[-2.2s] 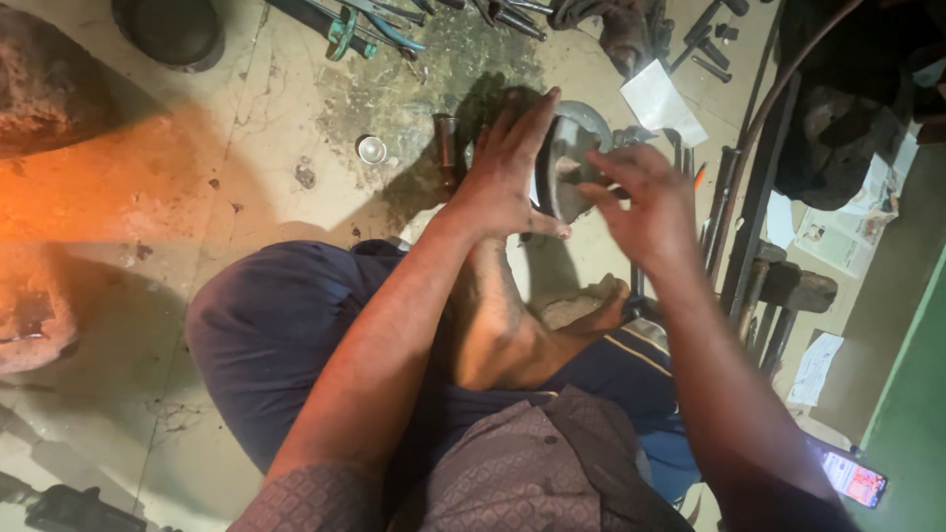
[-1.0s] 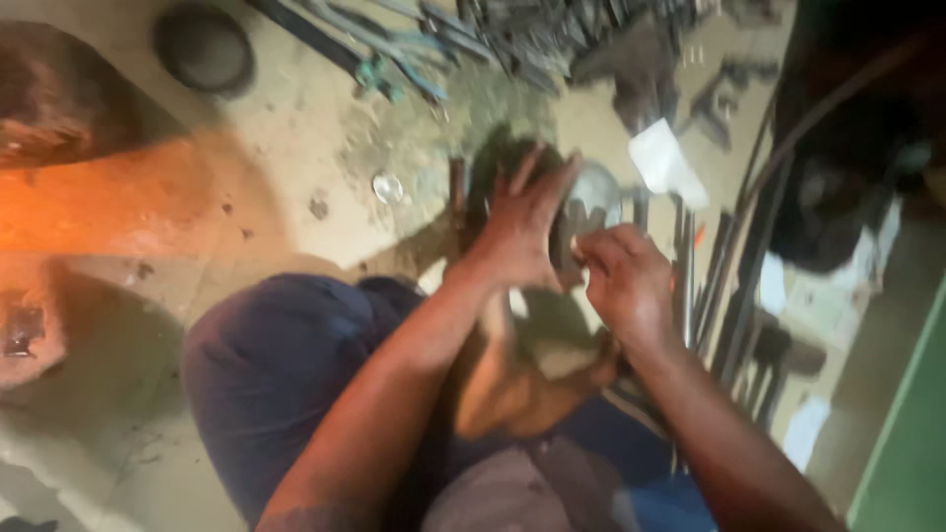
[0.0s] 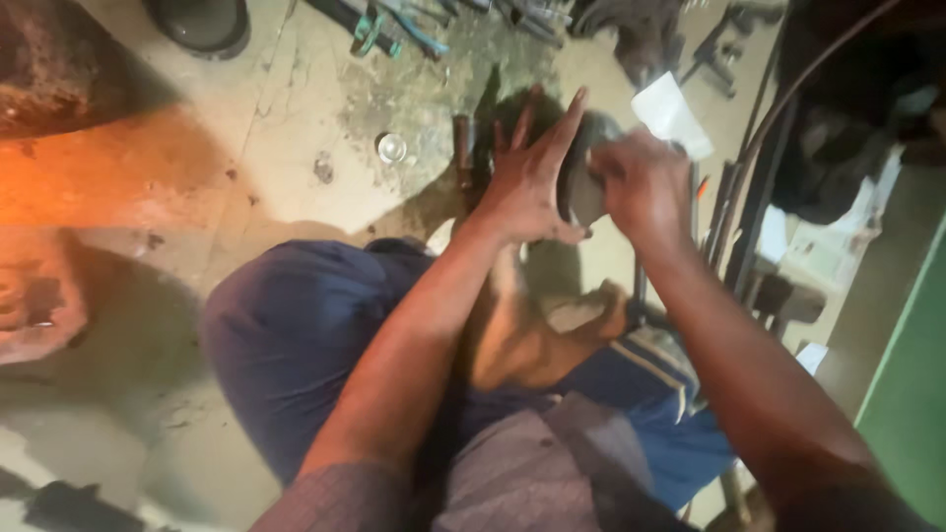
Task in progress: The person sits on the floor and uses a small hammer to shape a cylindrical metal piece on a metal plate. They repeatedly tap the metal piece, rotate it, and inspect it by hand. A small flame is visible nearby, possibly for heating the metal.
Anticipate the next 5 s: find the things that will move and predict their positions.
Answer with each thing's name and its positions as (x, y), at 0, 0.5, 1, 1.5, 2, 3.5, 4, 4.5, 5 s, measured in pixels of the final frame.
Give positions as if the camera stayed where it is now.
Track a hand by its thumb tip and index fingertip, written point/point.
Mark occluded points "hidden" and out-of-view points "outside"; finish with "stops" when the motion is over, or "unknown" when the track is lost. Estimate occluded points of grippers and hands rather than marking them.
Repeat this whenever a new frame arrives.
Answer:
small silver metal cone: (590, 157) (590, 173) (591, 189) (592, 206) (593, 181) hidden hidden hidden (588, 199)
right hand: (609, 191)/(600, 184) (611, 159)/(608, 156) (611, 173)/(611, 172) (609, 193)/(598, 184) (596, 184)/(609, 156) (609, 194)/(609, 201) (614, 158)/(614, 152) (606, 179)/(604, 166) (607, 197)/(596, 183)

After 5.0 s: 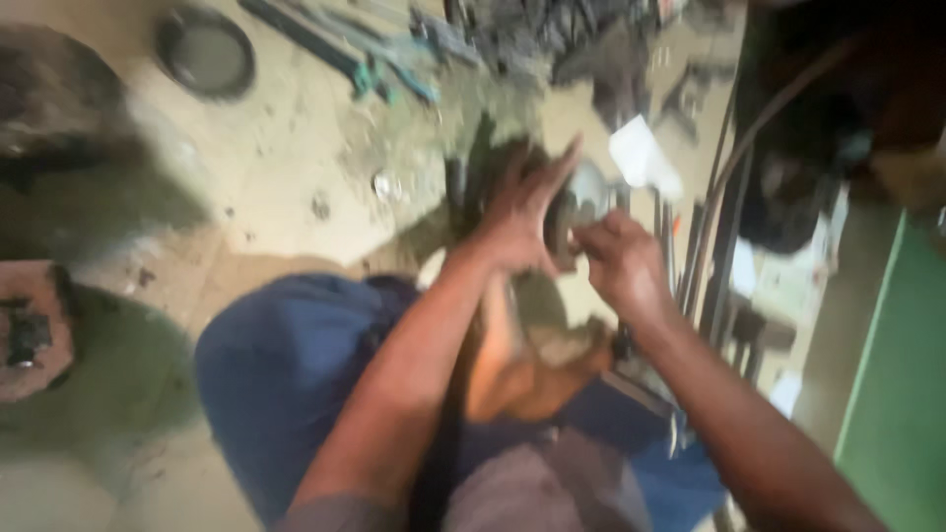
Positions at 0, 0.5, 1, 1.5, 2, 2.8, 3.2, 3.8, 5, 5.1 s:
small silver metal cone: (572, 236) (585, 213) (584, 214) (583, 215) (582, 216) (575, 235) (573, 244) (565, 247) (580, 225) (577, 224)
right hand: (590, 235)/(579, 222) (594, 220)/(601, 198) (589, 204)/(591, 200) (603, 217)/(583, 209) (600, 236)/(599, 198) (589, 198)/(589, 197) (587, 240)/(583, 231) (576, 241)/(576, 234) (586, 233)/(598, 211) (579, 228)/(594, 212)

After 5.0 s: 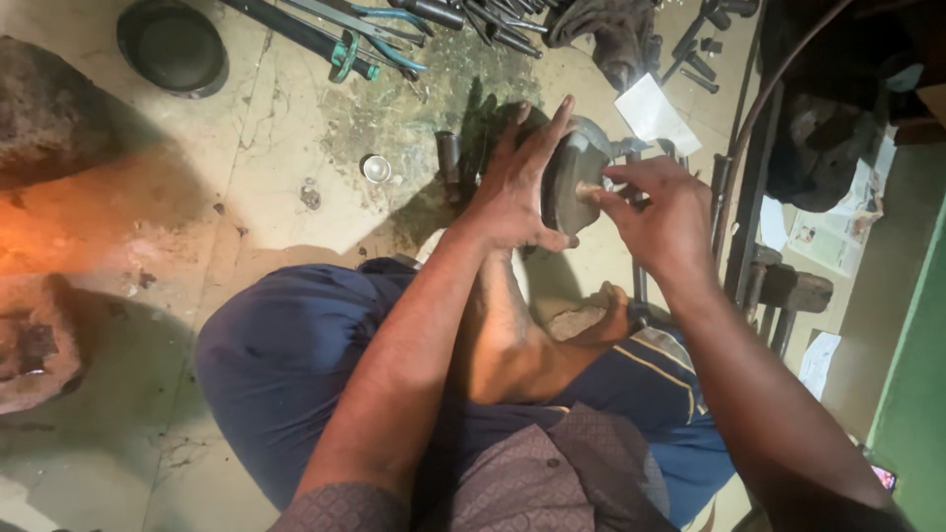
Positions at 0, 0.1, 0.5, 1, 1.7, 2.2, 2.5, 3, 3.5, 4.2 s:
right hand: (593, 199)/(604, 174) (585, 194)/(601, 176) (588, 199)/(601, 170) (577, 192)/(581, 176) (601, 195)/(590, 190) (602, 211)/(585, 203) (593, 210)/(586, 178) (582, 185)/(585, 175) (582, 187)/(590, 191) (588, 171)/(585, 159)

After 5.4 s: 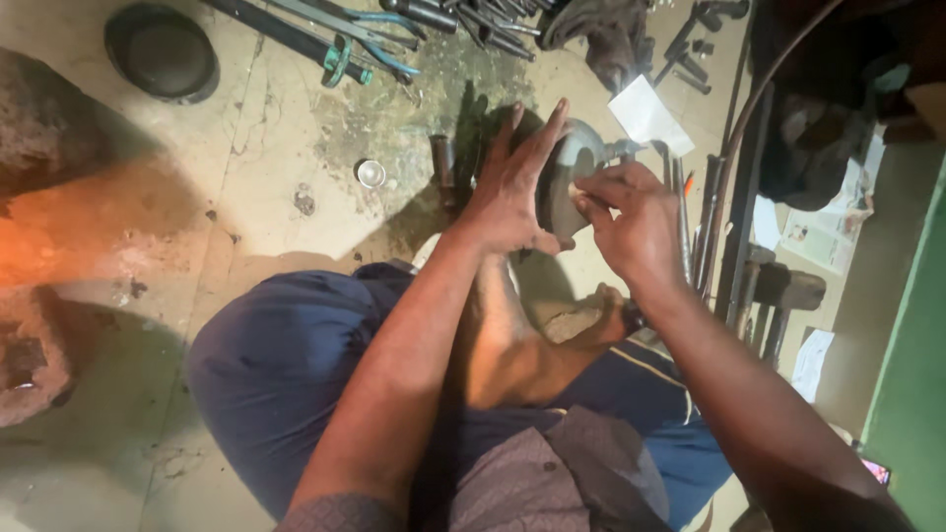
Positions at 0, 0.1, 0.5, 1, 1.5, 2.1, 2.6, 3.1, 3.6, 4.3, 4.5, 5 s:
small silver metal cone: (573, 191) (569, 195) (571, 196) (569, 176) (606, 201) (655, 235) (704, 388) (677, 411) (662, 404) (685, 428) (656, 406) (662, 349)
left hand: (563, 252)/(560, 101) (562, 253)/(560, 101) (561, 253)/(559, 104) (570, 248)/(561, 107) (563, 248)/(561, 108) (551, 261)/(556, 113) (726, 508)/(770, 387) outside/(875, 529) (710, 481)/outside (676, 467)/(725, 439) (670, 463)/(710, 421) (337, 216)/(294, 165)
right hand: (580, 202)/(581, 182) (577, 205)/(576, 185) (583, 202)/(579, 189) (588, 209)/(579, 196) (587, 180)/(580, 167) (666, 248)/(675, 227) (694, 401)/(710, 381) (674, 415)/(696, 394) (673, 408)/(695, 398) (677, 422)/(697, 403) (674, 416)/(686, 395) (677, 352)/(685, 338)

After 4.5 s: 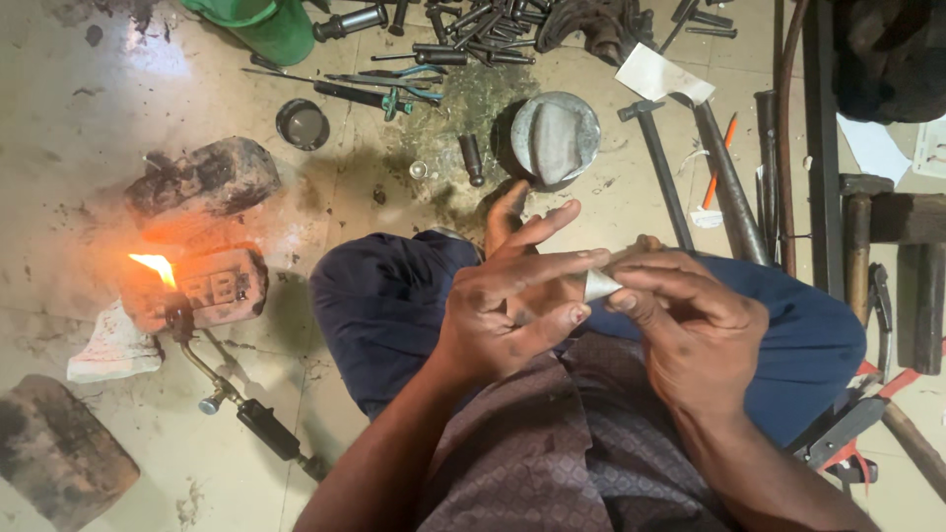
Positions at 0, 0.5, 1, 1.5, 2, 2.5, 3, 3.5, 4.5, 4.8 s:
small silver metal cone: (599, 285) (637, 254) (633, 263) (554, 275) (575, 288) (565, 298) (565, 305) (563, 310) (556, 309) (553, 313)
small round silver cap: (418, 168) (418, 168) (435, 177) (535, 275) (556, 285) (557, 298) hidden hidden hidden hidden
left hand: (583, 311)/(596, 263) (393, 199)/(362, 170) (435, 178)/(430, 159) (535, 287)/(539, 262) (547, 301)/(556, 265) (558, 321)/(559, 279) (558, 329)/(559, 286) (555, 331)/(558, 289) (551, 324)/(556, 288) (548, 325)/(554, 290)
right hand: (619, 294)/(624, 272) (652, 255)/(656, 240) (652, 261)/(654, 242) (576, 269)/(571, 258) (600, 284)/(599, 272) (593, 295)/(589, 283) (593, 305)/(588, 293) (596, 309)/(590, 300) (590, 303)/(578, 299) (601, 308)/(576, 297)

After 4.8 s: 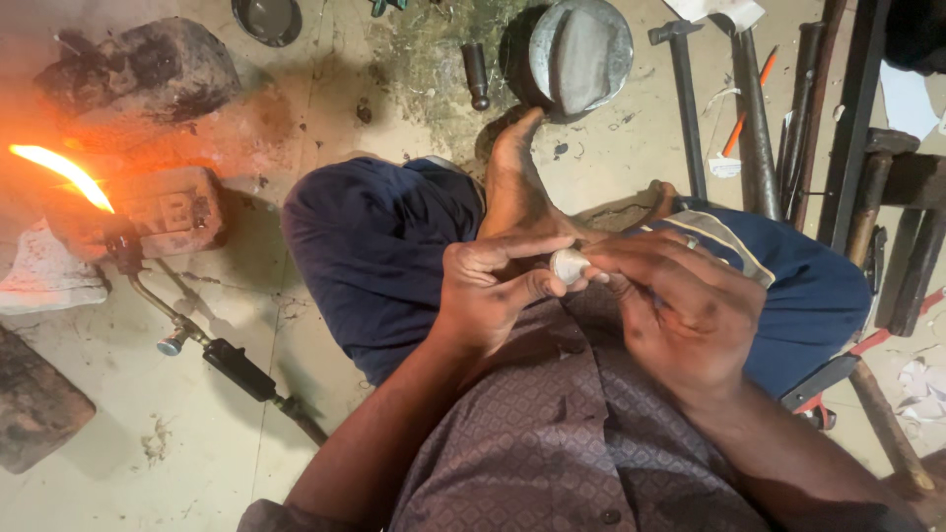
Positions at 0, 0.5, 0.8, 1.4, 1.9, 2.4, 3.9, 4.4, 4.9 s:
small silver metal cone: (569, 266) (562, 265) (562, 264) (556, 256) (559, 251) (569, 264) (575, 277) stops
left hand: (562, 278)/(569, 239) (560, 280)/(565, 239) (559, 278)/(562, 238) (551, 272)/(554, 234) (542, 263)/(562, 226) (544, 264)/(573, 238) (558, 285)/(575, 253) (560, 289)/(579, 256) (559, 292)/(578, 263)
right hand: (624, 264)/(601, 251) (616, 264)/(595, 258) (607, 259)/(599, 253) (596, 259)/(588, 237) (622, 254)/(615, 227) (615, 261)/(591, 256) (604, 277)/(595, 273) (629, 285)/(606, 279) (626, 297)/(600, 281)

